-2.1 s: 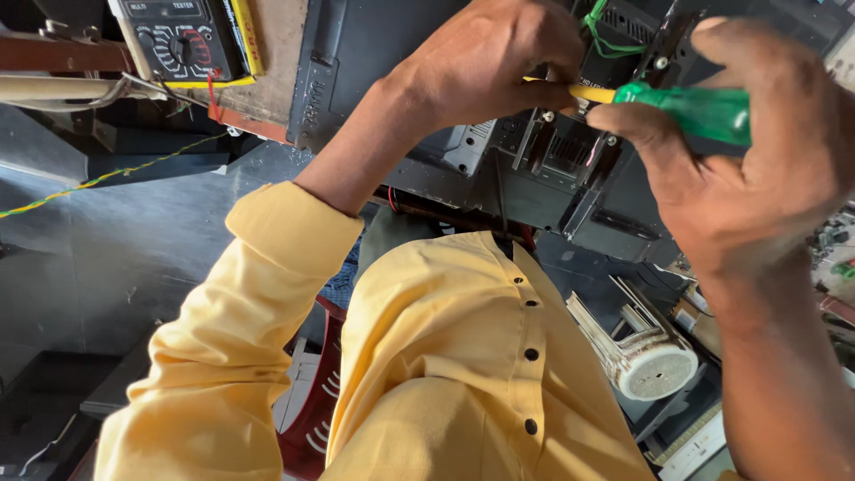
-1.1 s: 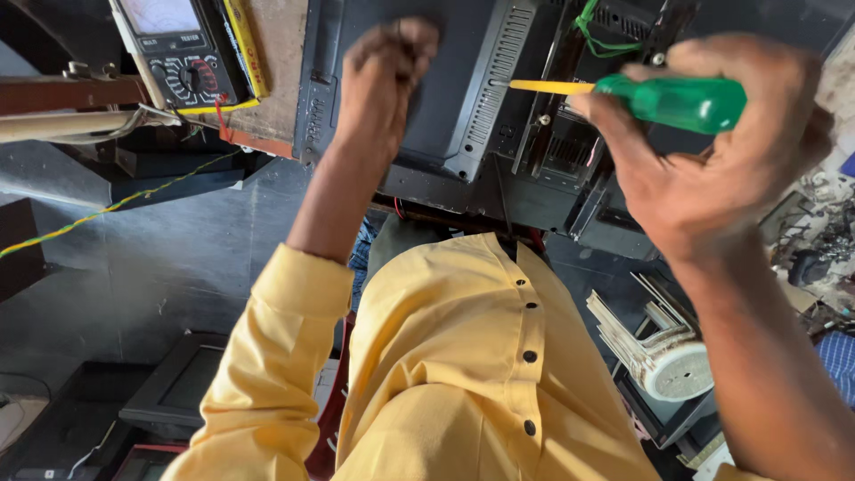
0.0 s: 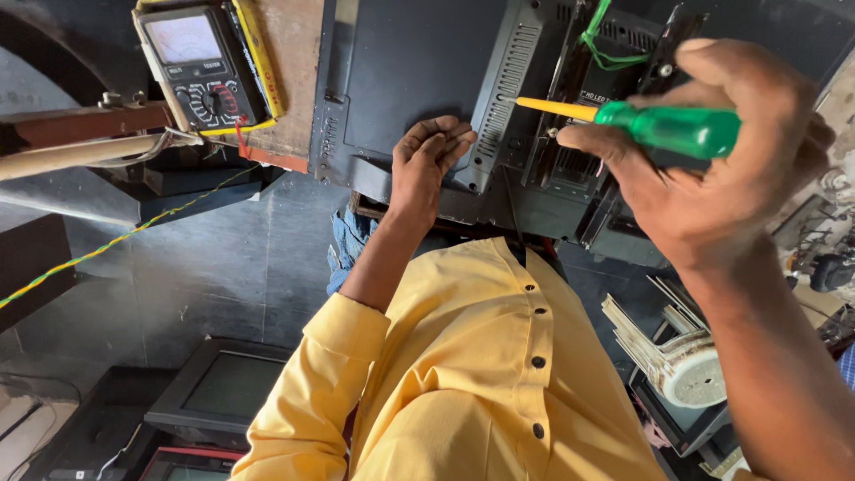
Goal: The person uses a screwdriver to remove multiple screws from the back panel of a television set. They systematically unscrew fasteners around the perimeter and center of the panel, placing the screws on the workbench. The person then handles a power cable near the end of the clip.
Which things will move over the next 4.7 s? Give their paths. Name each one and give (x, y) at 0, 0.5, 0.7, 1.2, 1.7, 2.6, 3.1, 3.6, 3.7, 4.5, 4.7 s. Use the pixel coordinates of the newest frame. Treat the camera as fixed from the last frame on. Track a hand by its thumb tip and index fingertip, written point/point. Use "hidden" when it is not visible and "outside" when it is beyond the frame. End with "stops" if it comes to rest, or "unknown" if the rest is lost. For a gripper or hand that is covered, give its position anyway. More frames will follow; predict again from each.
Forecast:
long screwdriver with green handle and yellow shaft: (612, 116) (625, 126) (615, 124) (620, 113) (625, 121) (772, 152) (794, 140) (784, 126) (786, 108) (732, 16) outside
small black screw: hidden hidden hidden hidden hidden (489, 93) (502, 77) (553, 42) (565, 31) outside hidden
left hand: (440, 133)/(456, 124) (464, 123)/(479, 117) (465, 116)/(479, 117) (450, 121)/(462, 119) (470, 124)/(471, 121) (474, 81)/(484, 87) (487, 72)/(499, 76) (541, 46)/(551, 43) (558, 38)/(567, 32) (563, 26)/(574, 26) (592, 20)/outside
right hand: (573, 136)/(657, 63) (572, 133)/(660, 46) (574, 150)/(656, 62) (589, 123)/(681, 66) (616, 119)/(690, 93) (817, 173)/(808, 161) (838, 153)/(827, 141) (843, 110)/(852, 99) (836, 89)/(844, 75) outside outside

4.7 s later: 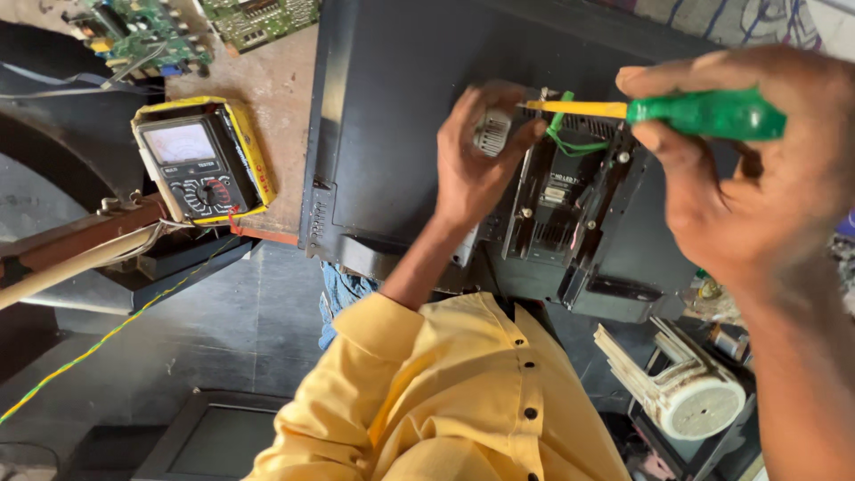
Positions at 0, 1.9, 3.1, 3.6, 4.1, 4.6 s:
long screwdriver with green handle and yellow shaft: (640, 112) (593, 95) (576, 117) (571, 82) (562, 54) (681, 122)
left hand: (545, 122)/(527, 95) (540, 108)/(566, 82) (520, 140)/(531, 116) (508, 122)/(519, 95) (503, 103)/(508, 95) (661, 135)/(688, 119)
right hand: (643, 117)/(719, 61) (615, 144)/(648, 111) (619, 144)/(679, 79) (648, 95)/(711, 53) (613, 81)/(684, 36) (686, 185)/(754, 144)

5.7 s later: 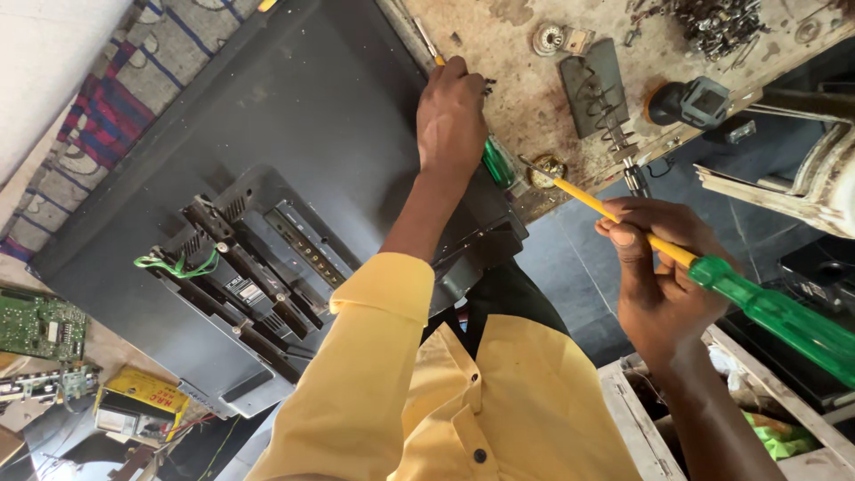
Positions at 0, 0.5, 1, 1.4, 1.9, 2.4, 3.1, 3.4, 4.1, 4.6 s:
long screwdriver with green handle and yellow shaft: (705, 270) (722, 260) (738, 256) (716, 266) (578, 325) (489, 351) (448, 365) (433, 355) (380, 362) (360, 347)
small black screw: hidden hidden hidden hidden (370, 226) (342, 271) (283, 302) (283, 299) (249, 331) (258, 324)
left hand: (472, 101)/(479, 93) (473, 101)/(488, 90) (458, 64)/(455, 56) (417, 192)/(424, 187) (355, 236)/(371, 237) (329, 272)/(345, 272) (342, 274)/(356, 260) (337, 277)/(357, 260) (328, 266)/(355, 278) (311, 278)/(338, 283)
right hand: (622, 224)/(628, 217) (639, 214)/(645, 200) (648, 211)/(656, 194) (625, 220)/(632, 202) (517, 315)/(529, 292) (438, 334)/(459, 320) (358, 341)/(358, 329) (352, 333)/(352, 322) (296, 361)/(281, 354) (297, 344)/(285, 333)

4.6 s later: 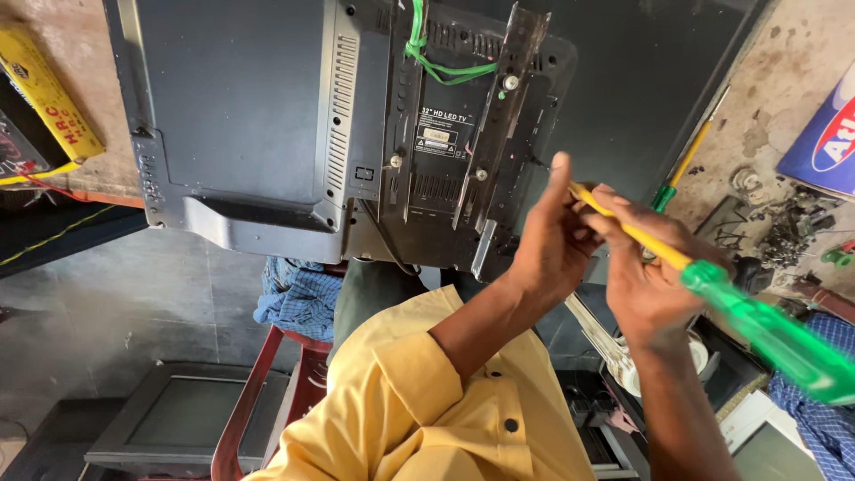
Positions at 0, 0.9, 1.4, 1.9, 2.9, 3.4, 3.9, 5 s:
long screwdriver with green handle and yellow shaft: (700, 277) (724, 239) (735, 233) (739, 214) (731, 216) (742, 233) (792, 342) (722, 429)
small black screw: (537, 160) (538, 172) (533, 178) (525, 174) (557, 180) (624, 195) hidden hidden
left hand: (561, 163)/(597, 194) (570, 244)/(570, 265) (461, 276)/(465, 281) (450, 267)/(439, 251) (429, 250)/(438, 257) (436, 271)/(445, 264) (499, 269)/(498, 271) (533, 244)/(536, 254)
right hand: (595, 219)/(615, 203) (745, 307)/(732, 271) (784, 301)/(758, 244) (770, 261)/(793, 206) (766, 232)/(805, 197) (713, 243)/(754, 239) (804, 395)/(803, 368) (752, 478)/(736, 447)

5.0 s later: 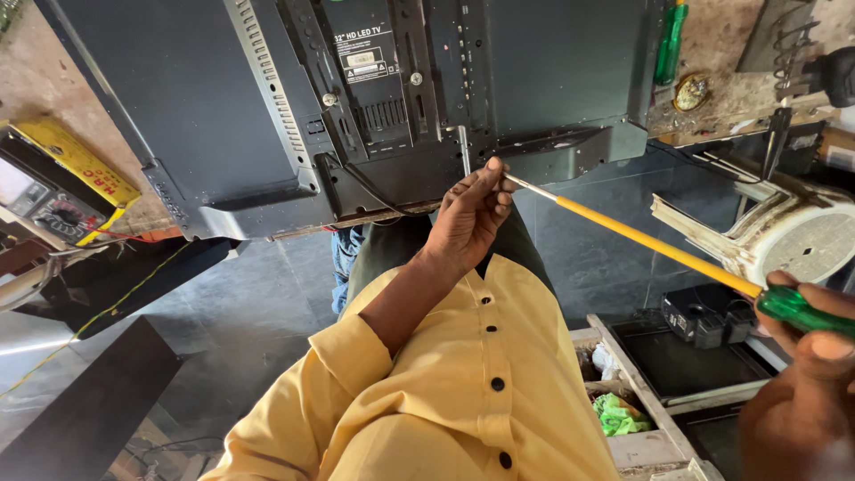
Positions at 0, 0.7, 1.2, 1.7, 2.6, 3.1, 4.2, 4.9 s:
long screwdriver with green handle and yellow shaft: (775, 302) (634, 277) (625, 258) (595, 204) (611, 178) (613, 168) (576, 205) (598, 197)
small black screw: (502, 172) (467, 153) (468, 157) hidden hidden hidden hidden hidden
left hand: (490, 165)/(500, 175) (501, 167)/(519, 165) (499, 164)/(522, 162) (527, 180)/(528, 163) (561, 184)/(583, 150) (536, 150)/(569, 144) (536, 182)/(567, 151) (538, 169)/(565, 145)
right hand: (821, 352)/(805, 321) (639, 303)/(685, 300) (629, 281)/(665, 283) (602, 252)/(645, 219) (647, 232)/(640, 186) (648, 238)/(669, 167) (576, 232)/(656, 171) (595, 206)/(674, 181)

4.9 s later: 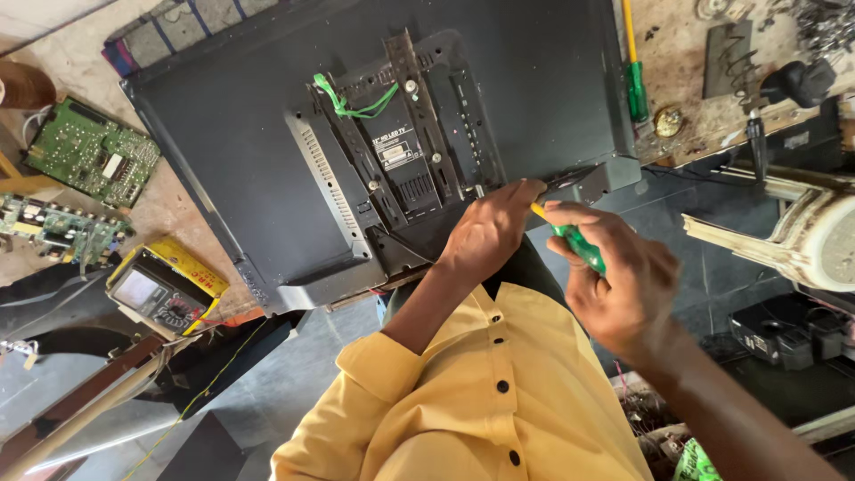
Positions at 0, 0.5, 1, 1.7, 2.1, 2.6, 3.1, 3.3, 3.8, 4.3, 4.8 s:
long screwdriver with green handle and yellow shaft: (561, 227) (562, 236) outside outside outside outside (687, 160) (614, 148) (454, 130) (400, 120) (341, 132)
small black screw: hidden hidden hidden hidden (577, 129) (515, 128) (421, 119) (373, 128) (292, 139) (270, 145) hidden
left hand: (521, 211)/(537, 188) (525, 222)/(545, 191) (601, 95)/(611, 80) (659, 38)/(656, 33) (576, 102)/(580, 104) (500, 129)/(516, 126) (409, 128)/(427, 115) (361, 133)/(380, 121) (343, 140)/(357, 119) (343, 138)/(358, 118) (322, 158)/(287, 137)
right hand: (547, 236)/(579, 212) (565, 258)/(590, 227) outside outside outside outside (700, 170)/(697, 149) (613, 160)/(620, 136) (425, 145)/(448, 113) (340, 118)/(355, 104) (337, 131)/(339, 108)

